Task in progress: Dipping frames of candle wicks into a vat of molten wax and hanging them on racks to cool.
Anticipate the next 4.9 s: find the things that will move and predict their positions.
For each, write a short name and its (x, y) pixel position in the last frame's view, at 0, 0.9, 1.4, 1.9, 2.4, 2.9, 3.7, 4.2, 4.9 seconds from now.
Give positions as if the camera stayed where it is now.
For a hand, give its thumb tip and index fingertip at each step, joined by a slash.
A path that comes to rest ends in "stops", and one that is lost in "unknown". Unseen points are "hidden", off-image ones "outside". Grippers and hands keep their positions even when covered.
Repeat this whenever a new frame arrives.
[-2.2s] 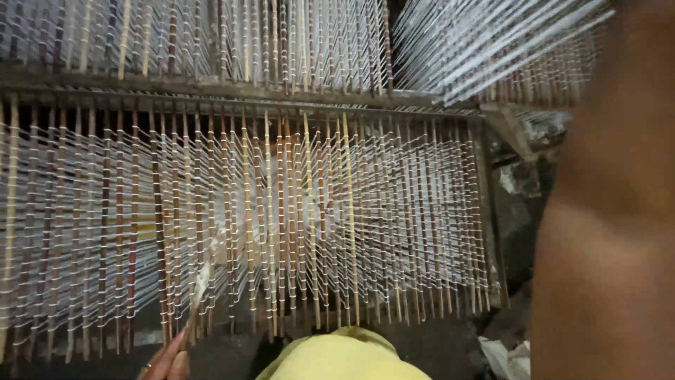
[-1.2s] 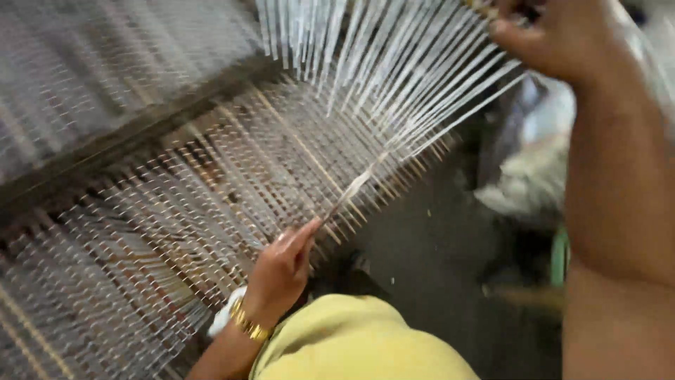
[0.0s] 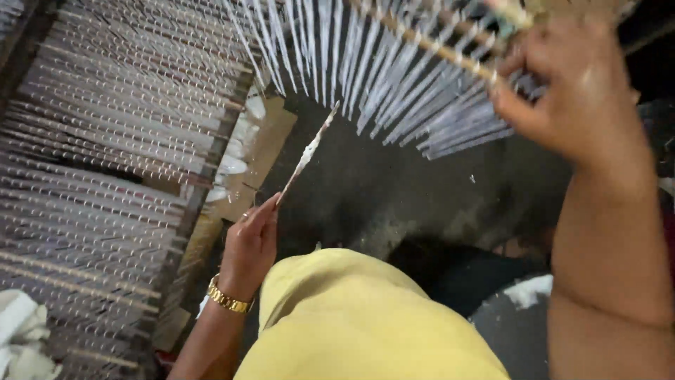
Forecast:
bunch of three wooden rods with hanging white wicks: (411, 37) outside outside outside outside outside outside outside outside
wax-coated wooden stick: (298, 169) outside outside outside outside outside outside outside outside
left hand: (273, 217)/(280, 198) outside outside outside outside outside outside outside outside
right hand: (500, 81)/(510, 73) outside outside outside outside outside outside outside outside

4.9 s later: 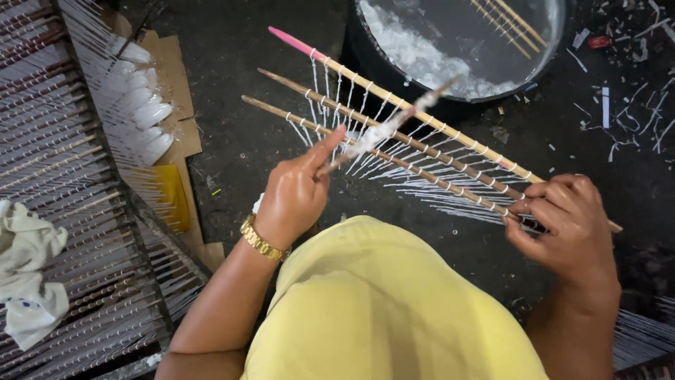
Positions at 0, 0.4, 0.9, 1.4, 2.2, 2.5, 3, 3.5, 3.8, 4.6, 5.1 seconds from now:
bunch of three wooden rods with hanging white wicks: (422, 148) (417, 146) (421, 144) (405, 139) (428, 129) (467, 90) (592, 6) outside outside outside outside
wax-coated wooden stick: (362, 146) (417, 172) (440, 188) (453, 159) (483, 192) (476, 182) (260, 145) (281, 141) (306, 157) (356, 166) (362, 159)
left hand: (318, 171)/(341, 129) (351, 188)/(382, 149) (366, 193)/(403, 156) (378, 177)/(406, 131) (404, 194)/(444, 157) (425, 184)/(471, 155) (268, 177)/(272, 160) (295, 159)/(285, 179) (311, 176)/(303, 193) (367, 183)/(370, 184) (374, 172)/(377, 175)
right hand: (511, 210)/(519, 214) (510, 210)/(516, 214) (506, 203)/(514, 209) (495, 203)/(506, 208) (508, 198)/(524, 193) (549, 172)/(563, 151) outside outside outside outside (510, 25)/(512, 21)

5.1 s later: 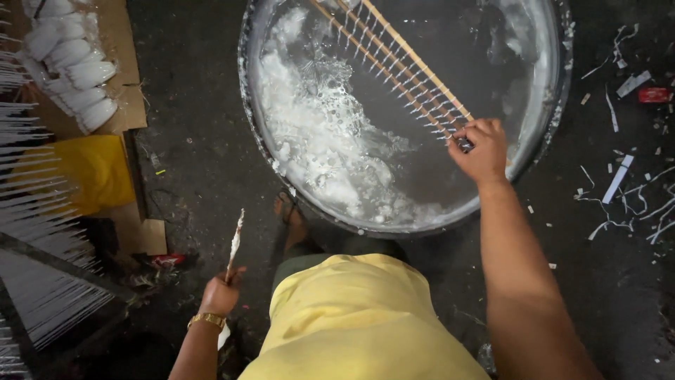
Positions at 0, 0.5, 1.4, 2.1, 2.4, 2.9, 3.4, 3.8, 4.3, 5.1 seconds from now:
bunch of three wooden rods with hanging white wicks: (395, 61) (398, 68) (465, 57) (643, 40) outside outside outside outside outside (529, 44)
wax-coated wooden stick: (233, 253) (226, 258) (220, 200) (435, 180) (420, 211) outside outside outside outside (256, 154)
left hand: (237, 277)/(246, 273) (231, 282)/(238, 278) (214, 250)/(215, 225) (389, 198)/(399, 183) (373, 222)/(355, 232) (640, 222)/(654, 184) (642, 204)/(646, 187) (650, 226)/(612, 208) outside/(665, 246) (233, 223)/(249, 201)
right hand: (451, 139)/(455, 136) (449, 142)/(452, 138) (537, 146)/(540, 144) outside outside outside outside outside outside (558, 148)/(562, 144)

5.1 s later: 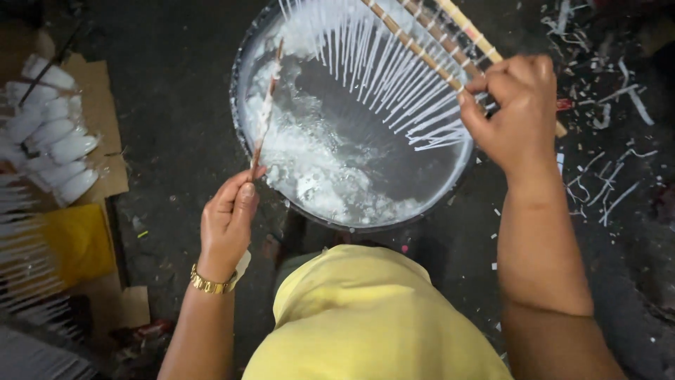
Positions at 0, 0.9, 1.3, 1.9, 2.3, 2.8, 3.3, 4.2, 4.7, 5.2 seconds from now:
bunch of three wooden rods with hanging white wicks: (432, 32) (352, 85) (353, 93) (361, 103) (386, 57) (378, 70) (387, 48) (315, 95) (254, 124) (203, 151)
wax-coated wooden stick: (262, 132) (255, 149) (248, 153) (214, 161) (253, 196) (345, 190) (369, 182) (290, 238) (291, 250) (286, 236)
left hand: (248, 189)/(258, 174) (245, 194)/(256, 182) (238, 199)/(249, 187) (202, 213)/(214, 197) (238, 222)/(251, 203) (318, 217)/(324, 204) (335, 216)/(339, 195) (275, 250)/(280, 252) (254, 289)/(256, 264) (258, 266)/(263, 248)
right hand: (470, 94)/(471, 90) (407, 146)/(410, 143) (402, 151)/(406, 149) (406, 148)/(414, 148) (457, 123)/(460, 118) (440, 128)/(450, 124) (466, 114)/(469, 111) (394, 158)/(404, 168) (328, 163)/(348, 165) (287, 163)/(301, 169)

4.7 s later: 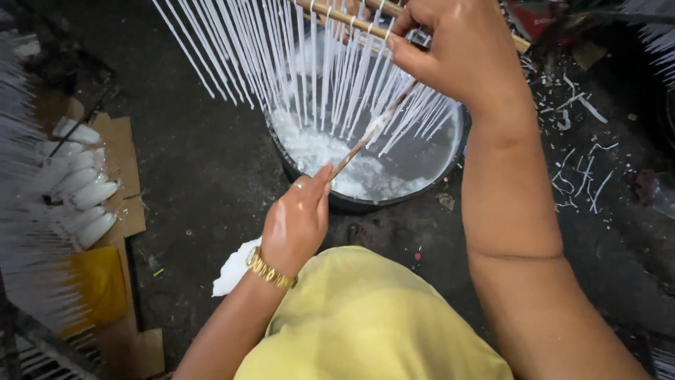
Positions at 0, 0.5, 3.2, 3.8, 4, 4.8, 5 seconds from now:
bunch of three wooden rods with hanging white wicks: (348, 19) (322, 30) (304, 55) (277, 58) (275, 56) (257, 68) (244, 65)
wax-coated wooden stick: (356, 150) (331, 187) (325, 167) (316, 186) (306, 199) (306, 208) (275, 215)
left hand: (327, 192)/(330, 164) (310, 216)/(312, 202) (303, 218)/(300, 191) (303, 213)/(302, 202) (284, 231)/(294, 226) (290, 238)/(294, 234) (257, 262)/(264, 244)
right hand: (394, 40)/(407, 39) (375, 30)/(385, 30) (365, 28)/(372, 32) (351, 33)/(353, 35) (349, 27)/(355, 28) (316, 28)/(326, 37) (315, 50)/(327, 52)

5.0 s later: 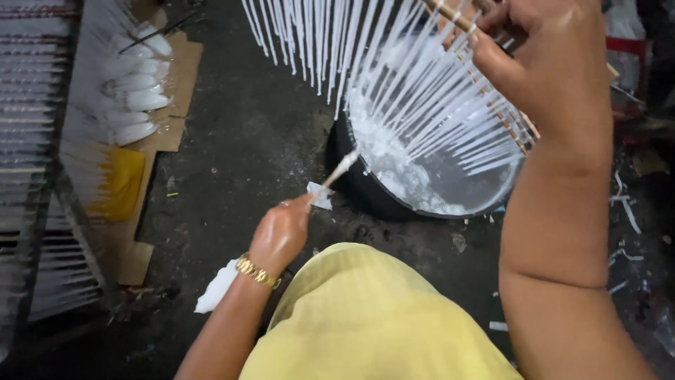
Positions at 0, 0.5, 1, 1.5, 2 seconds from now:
bunch of three wooden rods with hanging white wicks: (406, 21) (371, 10) (315, 26) (230, 28) (73, 38)
wax-coated wooden stick: (335, 175) (314, 125) (287, 171) (229, 211) (146, 161)
left hand: (304, 209)/(314, 197) (287, 177)/(286, 148) (266, 208)/(269, 195) (202, 261)/(208, 241) (137, 216)/(134, 191)
right hand: (479, 32)/(488, 38) (433, 71)/(445, 73) (382, 84)/(395, 83) (315, 68)/(324, 61) (192, 92)/(196, 91)

